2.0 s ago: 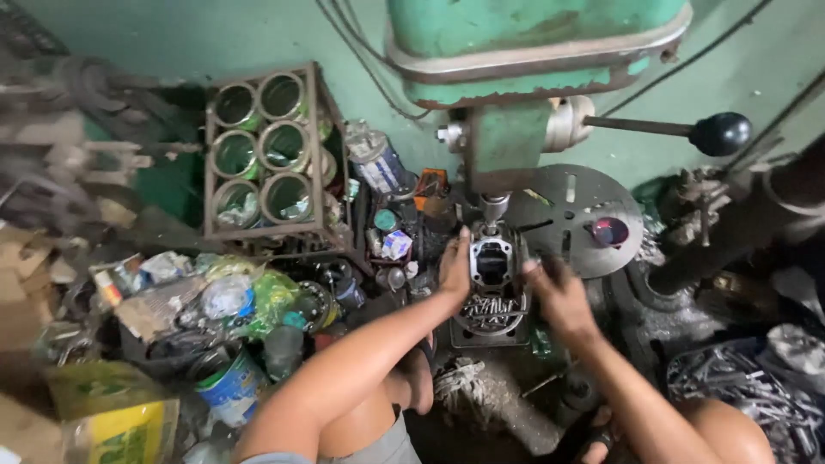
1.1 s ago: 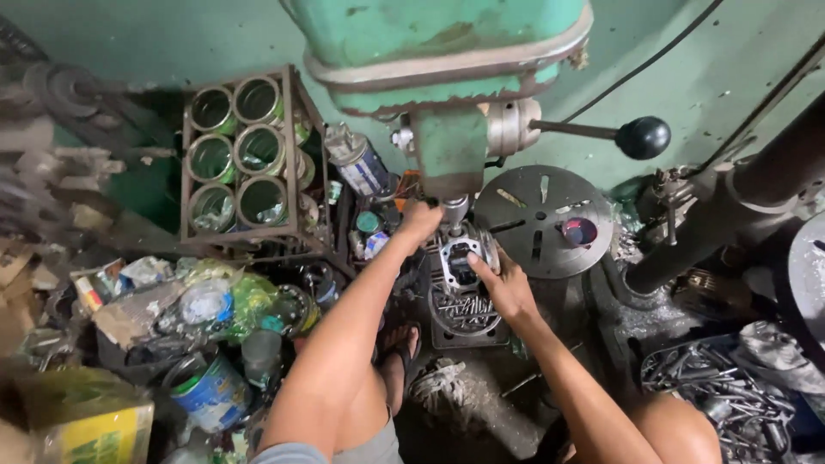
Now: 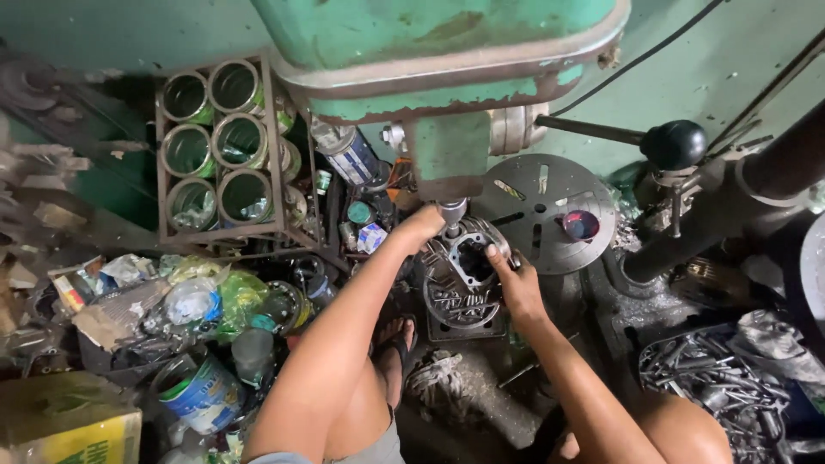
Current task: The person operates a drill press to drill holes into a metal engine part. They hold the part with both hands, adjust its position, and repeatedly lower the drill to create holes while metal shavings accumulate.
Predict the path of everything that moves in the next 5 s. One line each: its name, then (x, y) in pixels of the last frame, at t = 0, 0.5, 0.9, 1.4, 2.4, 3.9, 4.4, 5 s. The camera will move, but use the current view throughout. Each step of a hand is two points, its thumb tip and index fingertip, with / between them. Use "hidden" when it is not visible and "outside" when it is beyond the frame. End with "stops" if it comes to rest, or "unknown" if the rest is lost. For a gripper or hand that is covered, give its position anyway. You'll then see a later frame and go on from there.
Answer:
left hand: (457, 207)/(451, 212) (468, 201)/(462, 207) (472, 199)/(461, 204) (480, 204)/(463, 201) (479, 194)/(459, 193) (483, 193)/(462, 191) (479, 197)/(464, 196) (484, 200)/(470, 203)
right hand: (489, 242)/(502, 249) (473, 244)/(477, 261) (474, 242)/(480, 265) (479, 241)/(485, 263) (473, 243)/(478, 262) (475, 242)/(480, 259) stops

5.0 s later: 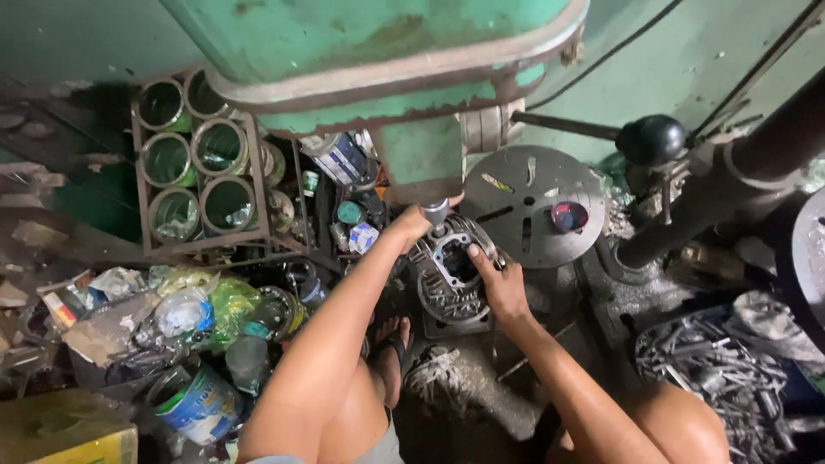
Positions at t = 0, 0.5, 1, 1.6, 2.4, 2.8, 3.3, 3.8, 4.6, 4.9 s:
right hand: (464, 238)/(471, 253) (466, 237)/(472, 255) (463, 237)/(469, 252) (463, 238)/(469, 252) (467, 236)/(474, 248) (463, 241)/(471, 254) (465, 238)/(473, 249) (460, 241)/(467, 254) (466, 250)/(493, 252) (458, 254)/(485, 253)

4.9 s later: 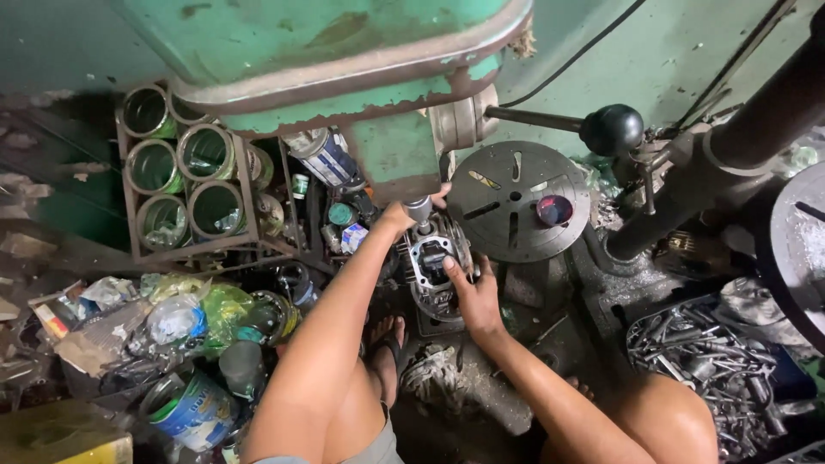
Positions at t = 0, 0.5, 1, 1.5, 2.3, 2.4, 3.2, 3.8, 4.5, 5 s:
finned metal engine cylinder head: (433, 262) (436, 260) (441, 255) (449, 248) stops
left hand: (455, 182)/(448, 198) (453, 193)/(441, 208) (452, 195)/(440, 199) (431, 206)/(423, 213) (415, 200)/(419, 208) (414, 203)/(419, 212) (422, 198)/(422, 203) (423, 204)/(426, 215) (417, 202)/(420, 213) (423, 202)/(422, 206)
right hand: (441, 251)/(471, 249) (447, 248)/(476, 247) (445, 239)/(455, 249) (466, 223)/(470, 238) (467, 231)/(478, 246) (470, 233)/(479, 248) (467, 234)/(475, 245) (468, 236)/(476, 246) (471, 227)/(483, 239) (472, 226)/(481, 236)

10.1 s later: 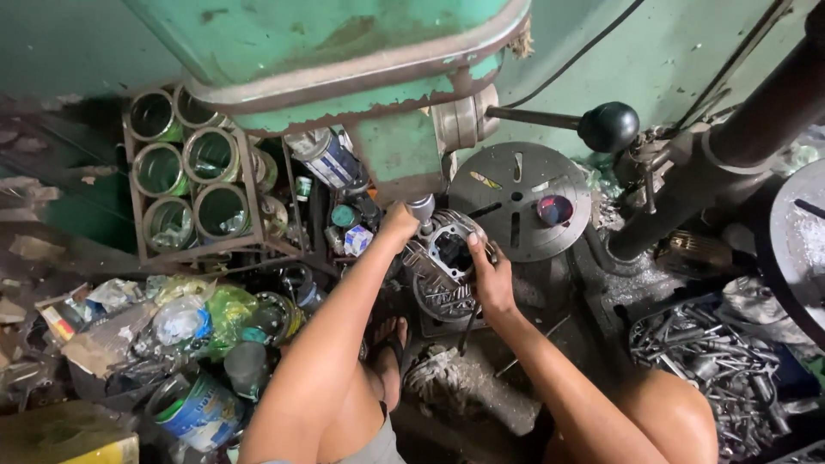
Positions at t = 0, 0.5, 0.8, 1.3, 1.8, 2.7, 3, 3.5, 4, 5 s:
finned metal engine cylinder head: (446, 251) (450, 249) (456, 250) (431, 243) (422, 234) (455, 245) (475, 253) (443, 254) stops
left hand: (423, 204)/(420, 209) (432, 203)/(421, 202) (431, 237)/(413, 238) (558, 234)/(555, 217) (572, 234)/(548, 216) (629, 240)/(613, 204) (423, 275)/(409, 261) (402, 248)/(415, 249) (419, 187)/(420, 202) (426, 199)/(423, 212)
right hand: (473, 234)/(491, 241) (466, 232)/(488, 238) (479, 230)/(498, 240) (462, 260)/(462, 260) (461, 256)/(459, 266) (499, 248)/(497, 246) (509, 240)/(512, 246) (466, 239)/(487, 247) (462, 232)/(487, 241) (459, 228)/(487, 237)

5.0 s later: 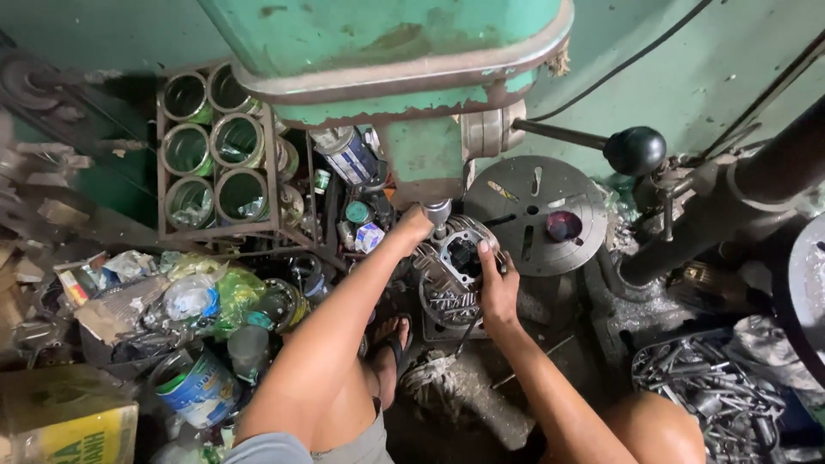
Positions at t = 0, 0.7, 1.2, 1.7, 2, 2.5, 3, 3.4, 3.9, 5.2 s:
left hand: (446, 204)/(441, 217) (443, 207)/(440, 222) (447, 202)/(443, 213) (452, 203)/(447, 208) (447, 200)/(445, 206) (436, 212)/(438, 221) (438, 204)/(439, 212) (428, 219)/(429, 229) (436, 214)/(432, 231) (444, 206)/(448, 219)

